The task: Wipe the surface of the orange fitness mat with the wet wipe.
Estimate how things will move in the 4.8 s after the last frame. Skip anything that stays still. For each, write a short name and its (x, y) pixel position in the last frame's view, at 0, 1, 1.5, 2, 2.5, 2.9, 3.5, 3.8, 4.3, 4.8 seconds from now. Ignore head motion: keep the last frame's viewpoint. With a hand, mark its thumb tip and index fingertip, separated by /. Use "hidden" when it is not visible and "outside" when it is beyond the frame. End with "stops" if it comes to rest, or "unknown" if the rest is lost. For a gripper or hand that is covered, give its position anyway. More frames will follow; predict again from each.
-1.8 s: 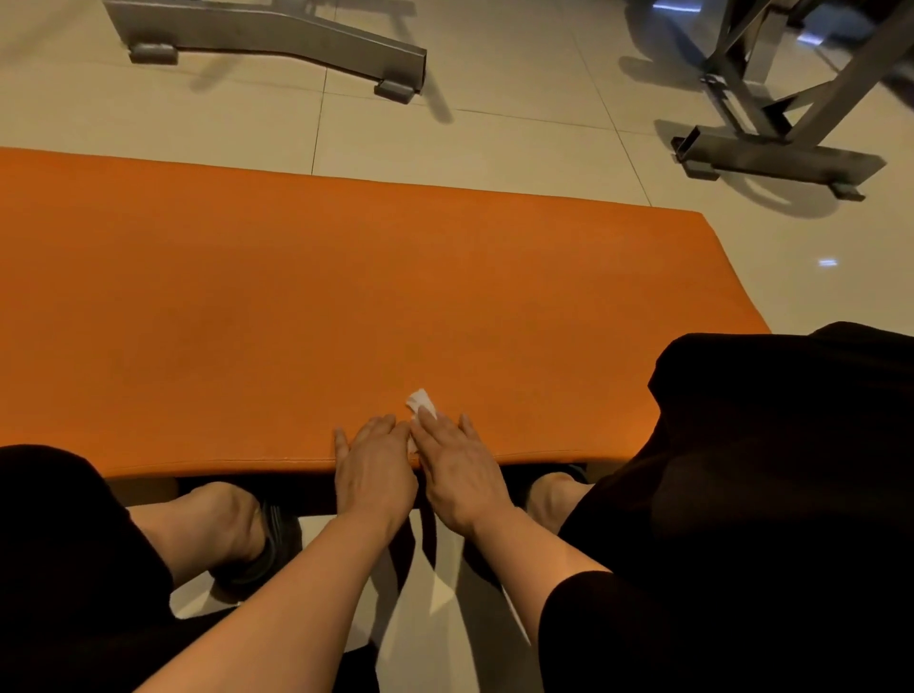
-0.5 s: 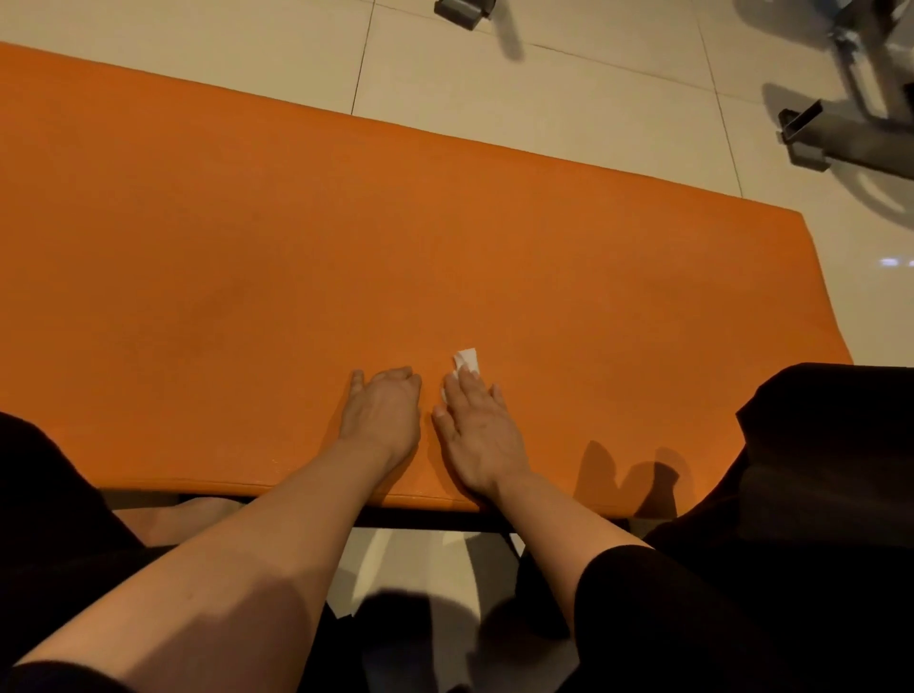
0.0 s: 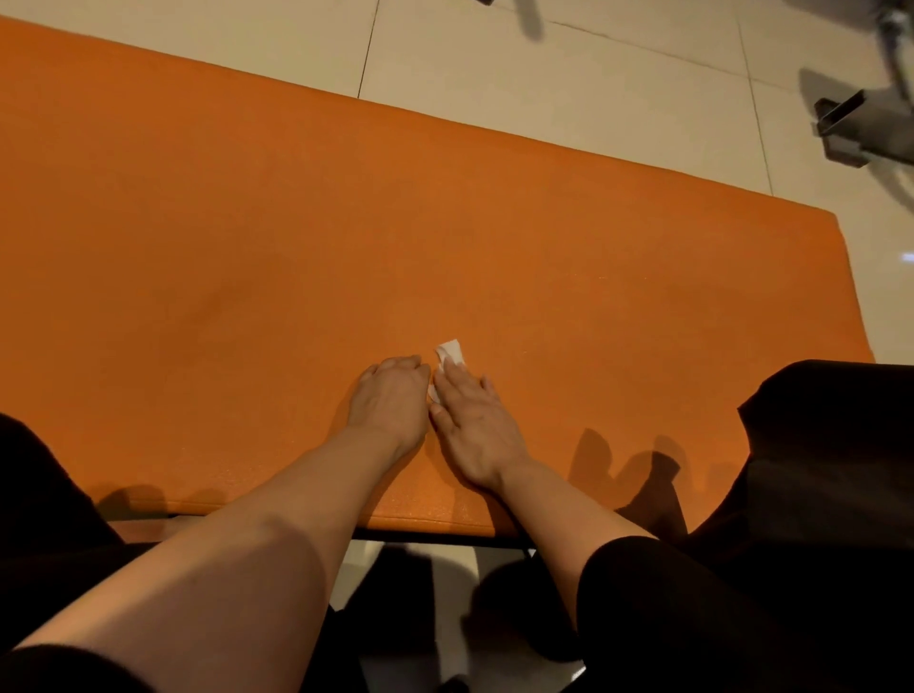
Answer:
white wet wipe: (450, 354) (518, 292) (524, 258) (481, 218) (463, 175) (484, 147) (510, 126) (571, 145) (560, 154) (572, 177)
left hand: (426, 390)/(428, 358) (431, 334)/(440, 297) (434, 300)/(443, 261) (439, 261)/(451, 227) (433, 224)/(444, 187) (459, 201)/(456, 164) (491, 218)/(470, 168) (491, 218)/(472, 167) (492, 220)/(472, 170) (480, 232)/(468, 186)
right hand: (434, 400)/(438, 363) (493, 329)/(506, 300) (497, 290)/(517, 262) (462, 258)/(473, 228) (459, 217)/(461, 185) (473, 184)/(479, 153) (500, 156)/(509, 130) (554, 165)/(571, 147) (540, 180)/(554, 156) (547, 201)/(566, 182)

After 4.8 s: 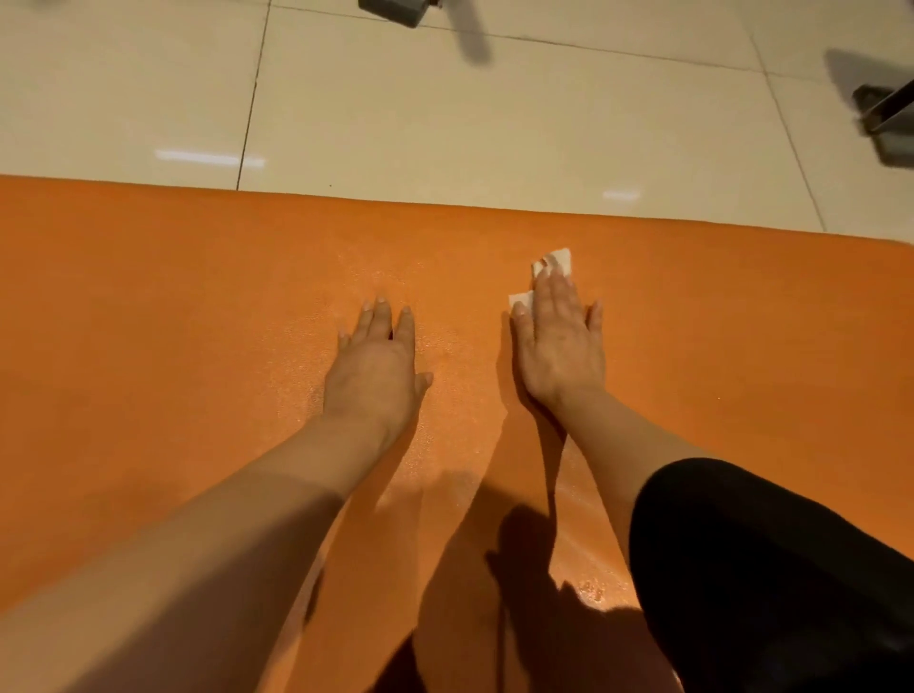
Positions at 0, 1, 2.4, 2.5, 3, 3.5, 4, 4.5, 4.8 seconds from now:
white wet wipe: (553, 264) (515, 345) (545, 479) (448, 510) (455, 614) outside outside outside outside
left hand: (426, 365)/(402, 297) (425, 473)/(404, 400) (405, 582)/(400, 506) (409, 597)/(404, 523) outside/(405, 629) outside outside outside outside
right hand: (521, 305)/(546, 267) (469, 401)/(501, 350) (491, 546)/(519, 477) (428, 592)/(440, 511) outside/(440, 607) outside outside outside outside

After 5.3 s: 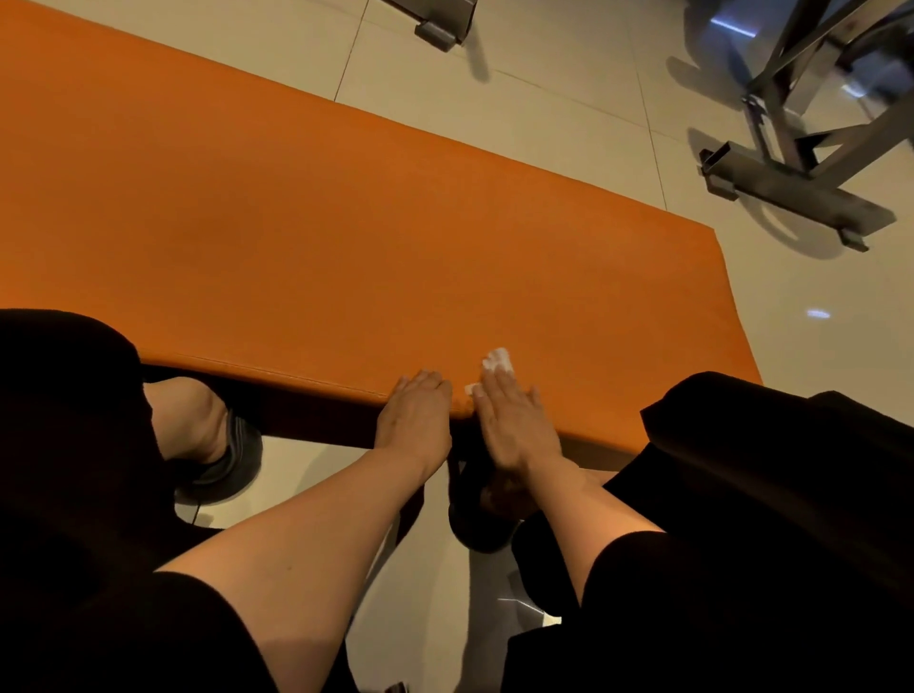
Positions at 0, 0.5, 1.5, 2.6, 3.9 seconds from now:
white wet wipe: (497, 361) (521, 351) (462, 318) (451, 292) (449, 215)
left hand: (440, 406)/(450, 363) (445, 377)/(439, 346) (444, 339)/(442, 323) (436, 311)/(420, 281) (451, 265)/(441, 230)
right hand: (478, 390)/(489, 367) (495, 372)/(510, 353) (453, 348)/(453, 327) (472, 331)/(445, 305) (456, 252)/(445, 230)

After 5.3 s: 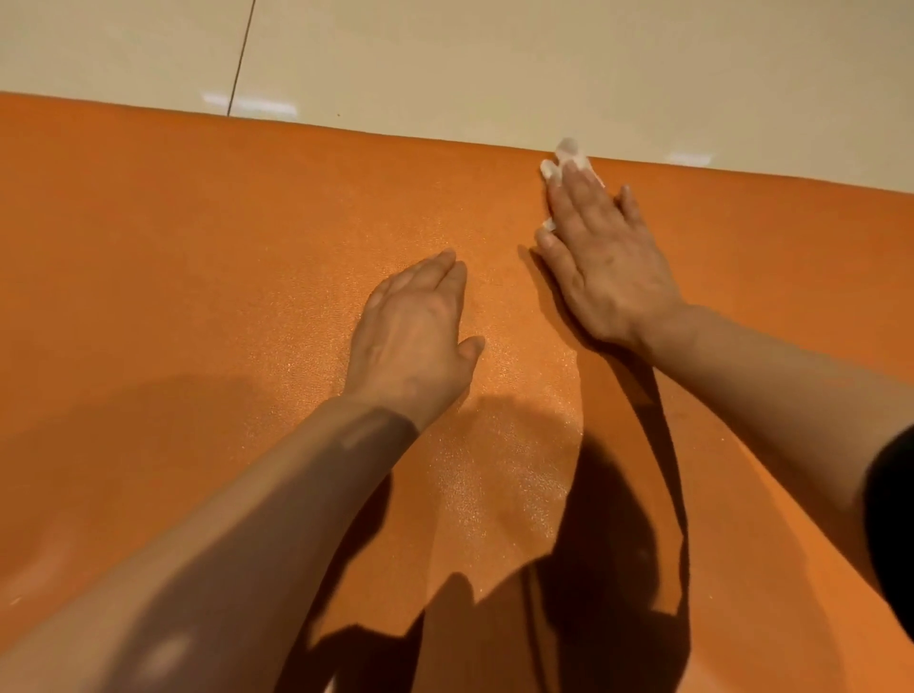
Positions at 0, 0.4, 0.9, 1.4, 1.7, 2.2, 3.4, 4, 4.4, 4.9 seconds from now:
white wet wipe: (570, 161) (506, 133) (699, 166) (633, 219) (501, 263) (487, 324) (637, 433) (482, 571) (506, 625) (536, 686)
left hand: (482, 329)/(462, 241) (494, 302)/(468, 221) (528, 324)/(507, 236) (482, 386)/(447, 300) (500, 421)/(467, 330) (495, 483)/(462, 391) (486, 612)/(444, 515) (487, 679)/(449, 579) outside/(454, 654) outside
right hand: (541, 231)/(557, 171) (496, 202)/(498, 145) (641, 215)/(677, 176) (602, 288)/(610, 230) (489, 348)/(489, 275) (469, 413)/(479, 333) (588, 504)/(605, 428) (493, 686)/(477, 568) outside/(490, 616) outside/(522, 667)

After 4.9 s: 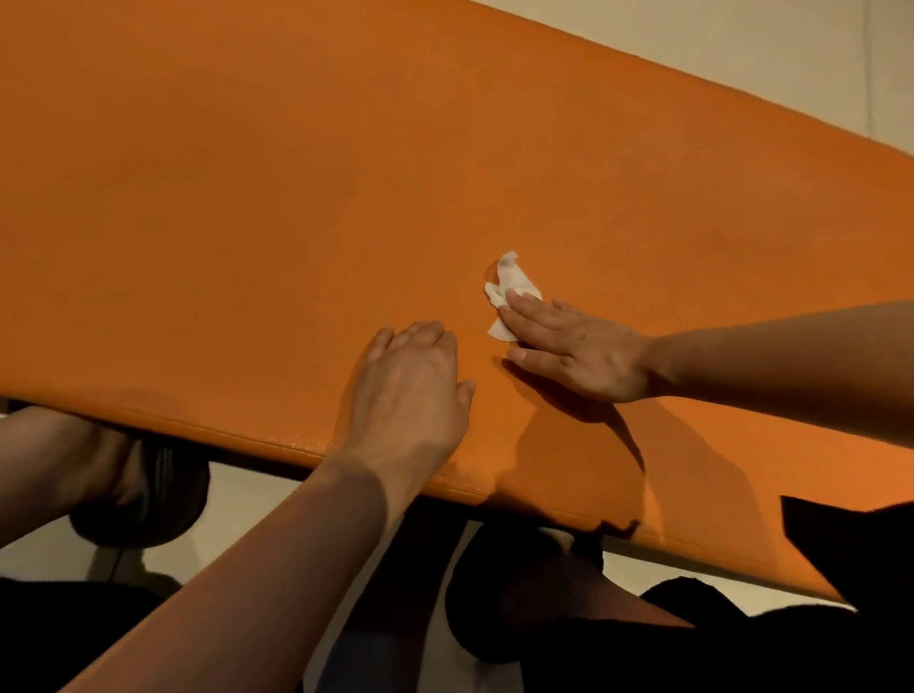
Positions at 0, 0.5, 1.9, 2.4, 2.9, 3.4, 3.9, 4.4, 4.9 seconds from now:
white wet wipe: (510, 286) (512, 307) (671, 473) (649, 428) (518, 356) (530, 358) (554, 276) (597, 231) (562, 206)
left hand: (474, 365)/(454, 313) (465, 415)/(445, 373) (498, 504)/(507, 446) (492, 463)/(505, 414) (499, 433)/(503, 387) (499, 378)/(499, 339) (486, 341)/(477, 297) (508, 308)/(497, 267) (536, 278)/(532, 236)
right hand: (513, 351)/(501, 300) (477, 365)/(494, 322) (611, 494)/(626, 459) (584, 448)/(593, 417) (500, 425)/(506, 373) (547, 439)/(526, 374) (558, 333)/(544, 292) (585, 288)/(586, 248) (560, 270)/(550, 231)

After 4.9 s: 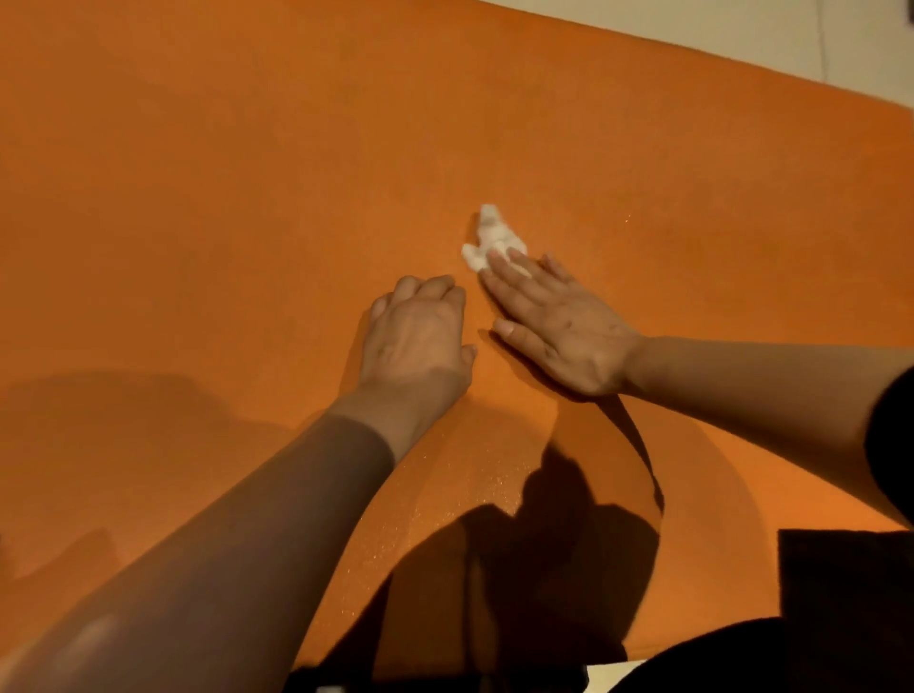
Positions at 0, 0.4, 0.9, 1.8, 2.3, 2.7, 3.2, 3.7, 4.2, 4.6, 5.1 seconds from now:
white wet wipe: (491, 240) (501, 169) (519, 92) (609, 5) (570, 16) (552, 50) (613, 90) (629, 129) (641, 175) (650, 202) (613, 235)
left hand: (473, 332)/(462, 277) (489, 266)/(491, 203) (500, 200)/(501, 119) (530, 143)/(529, 56) (527, 143)/(530, 65) (526, 169)/(532, 112) (519, 229)/(524, 160) (511, 259)/(515, 192) (519, 279)/(524, 223) (524, 304)/(527, 247) (524, 330)/(520, 274)
right hand: (499, 325)/(483, 265) (501, 250)/(489, 200) (523, 165)/(516, 119) (586, 53)/(594, 17) (560, 68)/(561, 38) (537, 112)/(541, 75) (581, 151)/(598, 110) (600, 187)/(617, 146) (589, 231)/(610, 189) (602, 253)/(626, 212) (562, 296)/(580, 248)

